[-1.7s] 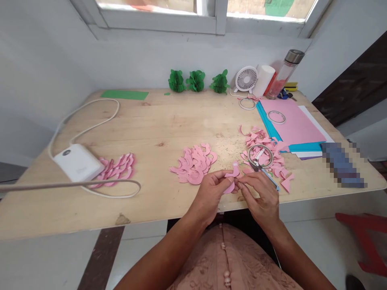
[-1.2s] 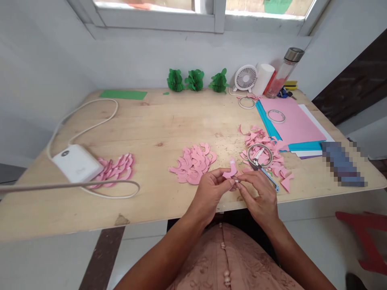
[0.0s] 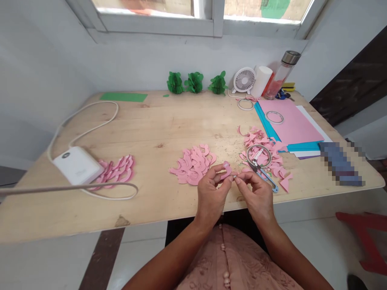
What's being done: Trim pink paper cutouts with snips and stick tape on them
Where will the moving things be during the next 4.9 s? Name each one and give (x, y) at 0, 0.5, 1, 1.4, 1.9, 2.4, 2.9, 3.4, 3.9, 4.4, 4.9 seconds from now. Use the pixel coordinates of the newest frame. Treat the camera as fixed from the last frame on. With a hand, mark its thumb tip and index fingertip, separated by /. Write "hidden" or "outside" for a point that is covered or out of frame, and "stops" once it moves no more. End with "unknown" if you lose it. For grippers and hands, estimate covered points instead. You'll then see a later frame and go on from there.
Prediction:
curved pink paper cutout: (227, 171) (225, 171) (236, 179) (234, 178) (231, 175) (231, 176) (232, 177) stops
left hand: (235, 177)/(229, 167) (236, 177)/(234, 166) (241, 184)/(238, 172) (237, 183)/(236, 184) (233, 180)/(232, 180) (233, 180)/(232, 181) (233, 181)/(233, 183) (234, 181)/(233, 185) (234, 181)/(233, 185) (233, 182)/(233, 186) (235, 185)/(232, 185)

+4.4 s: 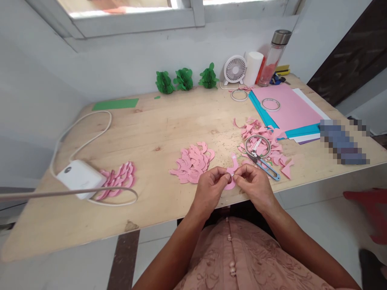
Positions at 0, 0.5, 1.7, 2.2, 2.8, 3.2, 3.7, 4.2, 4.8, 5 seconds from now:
blue-handled thread snips: (265, 166) (265, 166) (265, 166) (265, 166) (265, 166) (260, 159) stops
left hand: (232, 175)/(233, 180) (234, 179)/(231, 179) (233, 178)/(230, 178) (234, 184)/(234, 183) (232, 180)/(232, 182) stops
right hand: (234, 177)/(236, 179) (234, 177)/(236, 180) (236, 176)/(232, 177) (235, 174)/(239, 180) (254, 162)/(253, 164) (257, 160)/(256, 158) stops

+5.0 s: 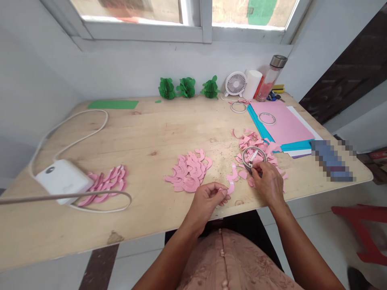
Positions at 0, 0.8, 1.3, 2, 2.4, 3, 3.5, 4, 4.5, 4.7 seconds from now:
blue-handled thread snips: (254, 172) (254, 171) (253, 171) (252, 171) (252, 172) (251, 172) (251, 173) (252, 172) (254, 176) (256, 181)

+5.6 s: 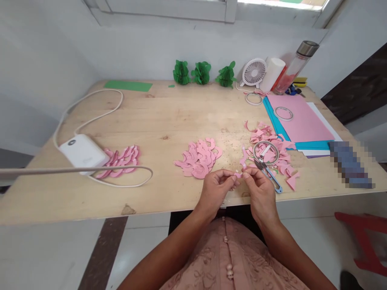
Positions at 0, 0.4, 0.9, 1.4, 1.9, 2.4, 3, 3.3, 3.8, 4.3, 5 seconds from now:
curved pink paper cutout: (242, 164) (242, 162) (241, 158) (233, 159) (232, 157) (233, 157) (233, 157) (233, 157) (236, 158) stops
left hand: (239, 177)/(239, 180) (241, 176)/(242, 174) (240, 176)/(241, 179) (240, 173)/(240, 173) (238, 174)/(239, 172) (239, 174)/(240, 173) (239, 175)/(240, 173) (240, 175)/(240, 172) (239, 175)/(240, 173) (237, 174)/(238, 173) (238, 174)/(238, 177)

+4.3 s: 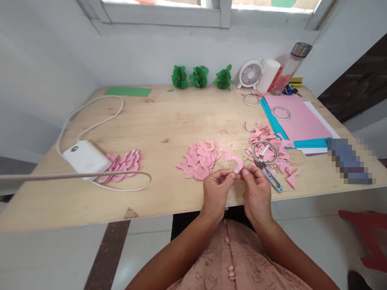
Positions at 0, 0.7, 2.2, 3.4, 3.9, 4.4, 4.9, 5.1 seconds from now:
curved pink paper cutout: (234, 160) (235, 160) (232, 167) (238, 181) (234, 185) stops
blue-handled thread snips: (268, 175) (268, 175) (268, 175) (268, 175) (268, 175) (268, 175) (262, 164) (262, 164)
left hand: (237, 174)/(238, 172) (238, 174)/(238, 177) (238, 168)/(231, 159) (242, 177)/(240, 172) (241, 174)/(238, 174) (239, 173)/(234, 176) stops
right hand: (244, 169)/(244, 168) (238, 173)/(239, 173) (240, 182)/(239, 185) (241, 174)/(240, 178) (240, 176)/(237, 180) (260, 167)/(258, 166) (264, 161)/(261, 160) (264, 161)/(261, 161)

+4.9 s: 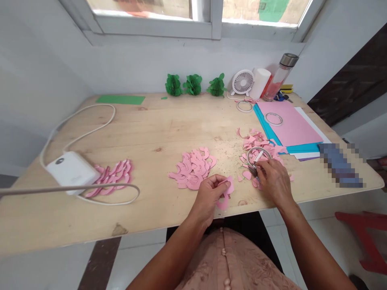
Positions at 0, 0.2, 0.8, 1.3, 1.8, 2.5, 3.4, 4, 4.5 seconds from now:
blue-handled thread snips: (256, 172) (255, 172) (255, 172) (256, 172) (261, 180) stops
right hand: (259, 168)/(256, 167) (258, 168)/(256, 167) (259, 168)/(259, 171) (260, 168)/(259, 171) (261, 167)/(261, 167) (231, 178)/(232, 179) (231, 180)/(232, 182) (231, 179)/(232, 179) (230, 178)/(231, 178)

